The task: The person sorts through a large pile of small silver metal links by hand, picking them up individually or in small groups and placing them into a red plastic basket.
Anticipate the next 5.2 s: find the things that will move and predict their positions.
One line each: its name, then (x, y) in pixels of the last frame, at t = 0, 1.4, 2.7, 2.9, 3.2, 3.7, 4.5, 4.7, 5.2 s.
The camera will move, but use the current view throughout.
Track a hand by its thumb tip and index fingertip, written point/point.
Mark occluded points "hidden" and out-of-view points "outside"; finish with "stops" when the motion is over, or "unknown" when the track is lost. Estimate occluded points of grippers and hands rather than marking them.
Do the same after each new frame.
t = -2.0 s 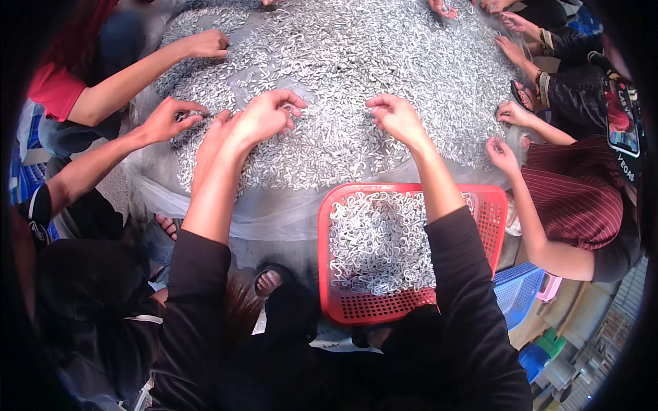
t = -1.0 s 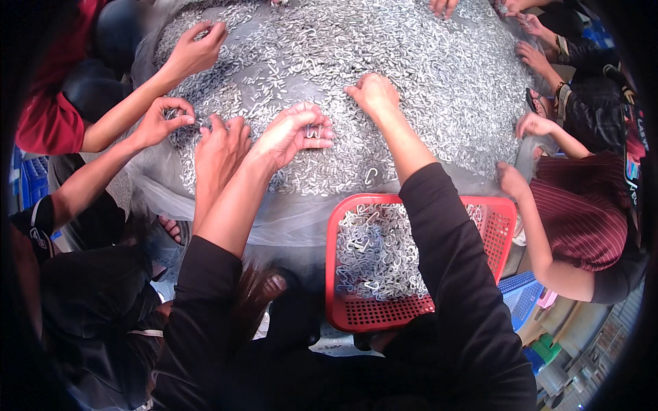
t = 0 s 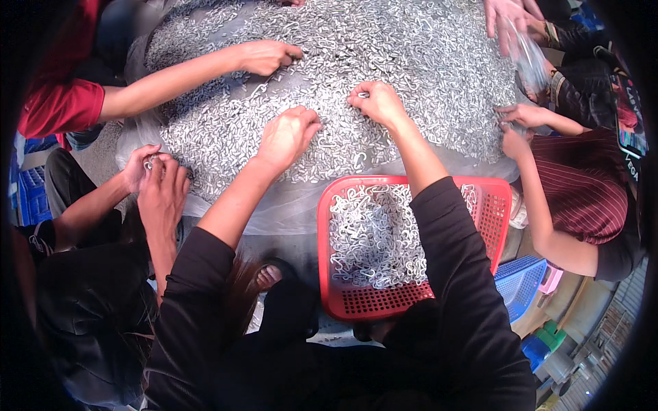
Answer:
bunch of silver metal links: (311, 124) (320, 136) hidden hidden hidden hidden hidden hidden hidden
bunch of silver metal links: (363, 96) (382, 136) hidden hidden hidden hidden hidden hidden hidden
bunch of silver metal links: hidden hidden hidden hidden hidden hidden hidden (381, 106) (394, 93)
bunch of silver metal links: hidden hidden hidden hidden hidden hidden hidden (404, 114) (445, 109)
left hand: (316, 127)/(314, 123) (327, 143)/(320, 135) (400, 275)/(408, 232) (375, 301)/(380, 275) (380, 156)/(380, 149) (393, 114)/(374, 87) (383, 116)/(377, 106) (386, 113)/(381, 102) (406, 62)/(407, 81)
right hand: (350, 100)/(354, 97) (374, 144)/(378, 145) (447, 232)/(445, 213) (441, 193)/(434, 177) (442, 140)/(432, 115) (426, 95)/(426, 74) (403, 117)/(402, 107) (403, 111)/(403, 105) (433, 89)/(432, 95)

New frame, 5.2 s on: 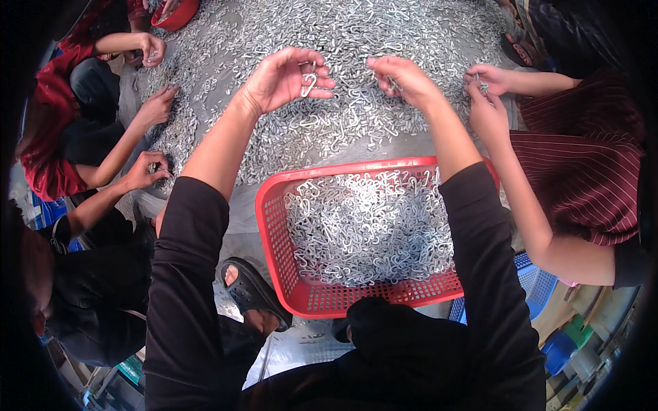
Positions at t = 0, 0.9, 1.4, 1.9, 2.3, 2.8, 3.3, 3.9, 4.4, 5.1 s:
bunch of silver metal links: (308, 82) (312, 85) (332, 81) (335, 91) (317, 84) (301, 99) (285, 86) (292, 86) hidden hidden
bunch of silver metal links: (392, 84) (384, 88) (391, 93) (394, 94) (395, 89) (378, 82) (339, 87) (343, 91) hidden hidden
left hand: (311, 48)/(322, 66) (323, 60)/(329, 68) (341, 81)/(332, 85) (351, 101)/(344, 101) (341, 91)/(334, 93) (317, 79)/(314, 81) (290, 71)/(294, 73) (299, 93)/(295, 89) (323, 220)/(337, 201) (261, 101)/(268, 95)
right hand: (369, 65)/(374, 73) (366, 75)/(364, 79) (369, 80)/(377, 85) (380, 86)/(385, 87) (384, 79)/(385, 79) (360, 72)/(363, 75) (335, 98)/(337, 90) (344, 95)/(345, 88) (368, 205)/(351, 192) (318, 116)/(316, 106)

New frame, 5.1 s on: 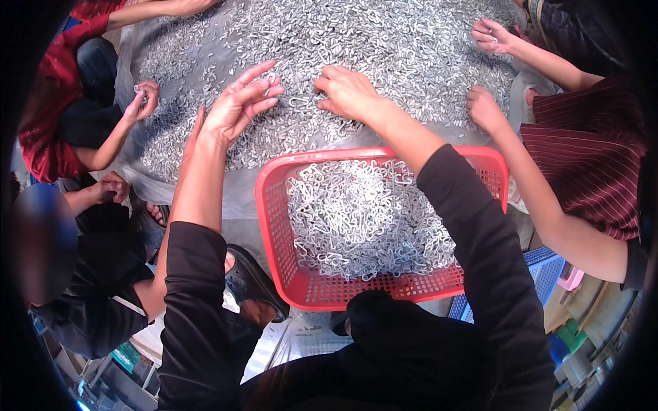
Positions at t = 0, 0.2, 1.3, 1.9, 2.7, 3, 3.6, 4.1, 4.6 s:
bunch of silver metal links: hidden hidden (326, 86) (336, 70) (287, 85) (279, 92) (297, 77) (293, 76) (307, 69)
bunch of silver metal links: hidden (333, 77) (381, 81) (378, 87) (364, 111) (374, 77) (374, 62) (348, 85) (378, 92)
left hand: (265, 80)/(272, 75) (282, 83)/(285, 82) (338, 76)/(333, 78) (343, 65)/(338, 66) (300, 74)/(297, 82) (292, 75)/(288, 80) (316, 89)/(309, 85) (318, 86)/(310, 87) (323, 76)/(317, 76)
right hand: (324, 100)/(321, 89) (329, 84)/(331, 79) (371, 84)/(370, 77) (369, 96)/(368, 88) (347, 110)/(335, 104) (352, 71)/(351, 70) (375, 52)/(370, 51) (345, 92)/(347, 85) (369, 99)/(366, 99)

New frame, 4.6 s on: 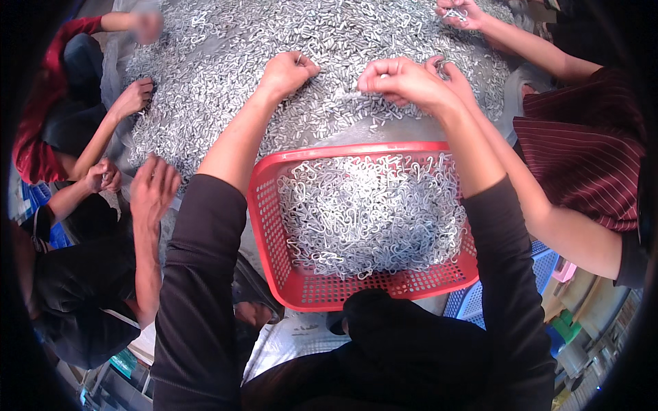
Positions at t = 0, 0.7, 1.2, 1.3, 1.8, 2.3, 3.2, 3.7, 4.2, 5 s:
bunch of silver metal links: (301, 63) (347, 154) hidden hidden hidden hidden hidden hidden hidden hidden
bunch of silver metal links: hidden hidden hidden hidden hidden (287, 69) (314, 69) (333, 134) hidden hidden
left hand: (318, 70)/(311, 70) (351, 165)/(353, 162) (313, 101)/(312, 96) (319, 97)/(317, 91) (340, 79)/(353, 60) (290, 70)/(285, 71) (313, 70)/(305, 68) (321, 131)/(328, 137) (338, 77)/(341, 70) (301, 54)/(316, 58)
right hand: (366, 93)/(363, 93) (393, 114)/(392, 111) (367, 78)/(372, 70) (375, 74)/(377, 69) (362, 90)/(359, 80) (358, 72)/(359, 68) (390, 83)/(396, 78) (383, 86)/(389, 75) (399, 51)/(386, 51) (371, 81)/(380, 68)

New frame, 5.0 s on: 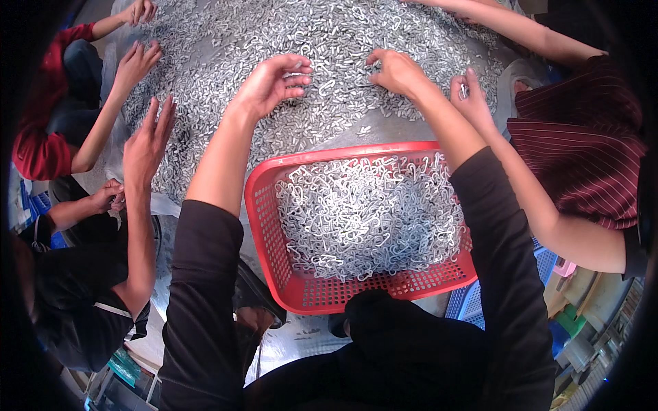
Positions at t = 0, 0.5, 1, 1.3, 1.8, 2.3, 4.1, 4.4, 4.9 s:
bunch of silver metal links: (376, 68) (374, 77) (357, 58) (381, 59) (376, 68) hidden hidden hidden hidden
bunch of silver metal links: hidden (318, 82) (302, 79) (315, 66) (298, 79) hidden hidden hidden hidden
bunch of silver metal links: hidden hidden hidden hidden hidden hidden (356, 59) (343, 68) (318, 76)
bunch of silver metal links: hidden hidden hidden hidden hidden hidden hidden (301, 82) (268, 88)
left hand: (294, 61)/(308, 63) (331, 90)/(318, 85) (312, 67)/(311, 62) (319, 75)/(318, 64) (313, 88)/(310, 88) (283, 76)/(288, 72) (313, 78)/(307, 68) (301, 90)/(298, 81) (277, 74)/(279, 77)
right hand: (363, 84)/(372, 71) (358, 71)/(367, 80) (349, 58)/(358, 55) (375, 45)/(372, 48) (367, 77)/(367, 73) (367, 79)/(359, 64) (353, 48)/(342, 51) (322, 65)/(331, 71) (298, 59)/(304, 71)

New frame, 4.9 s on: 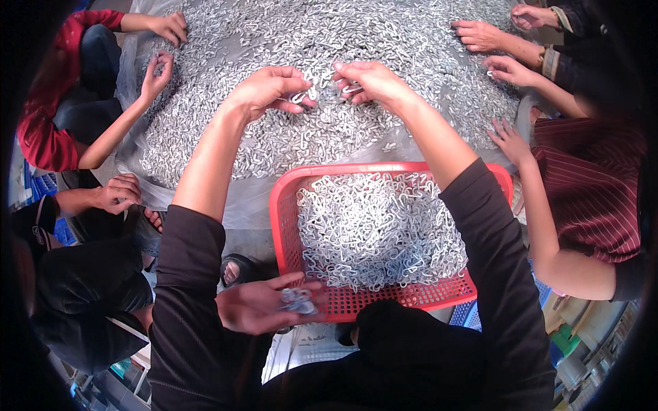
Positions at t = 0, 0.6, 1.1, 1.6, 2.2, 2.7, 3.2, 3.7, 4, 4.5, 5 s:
bunch of silver metal links: (350, 88) (368, 90) (387, 84) (378, 74) (374, 79) (364, 88) hidden hidden hidden hidden hidden
bunch of silver metal links: (301, 96) (287, 107) (280, 106) (270, 88) (311, 66) (339, 131) hidden hidden hidden hidden hidden
bunch of silver metal links: hidden hidden hidden hidden hidden hidden hidden (303, 120) (281, 109) (299, 124) (323, 86)
bunch of silver metal links: hidden hidden hidden hidden hidden hidden hidden (349, 104) (362, 110) (361, 87) (366, 102)
left hand: (312, 82)/(312, 85) (294, 92)/(302, 82) (296, 87)/(296, 78) (286, 72)/(289, 54) (330, 74)/(314, 73) (336, 122)/(335, 128) (300, 147)/(305, 133) (302, 122)/(302, 114) (266, 90)/(279, 98) (313, 107)/(315, 110) (334, 94)/(324, 86)
right hand: (332, 69)/(335, 82) (353, 91)/(352, 88) (372, 73)/(368, 78) (366, 76)/(375, 76) (368, 72)/(360, 72) (357, 87)/(359, 87) (380, 185)/(375, 172) (352, 106)/(354, 100) (349, 98)/(347, 96) (360, 86)/(361, 88) (355, 113)/(357, 109)

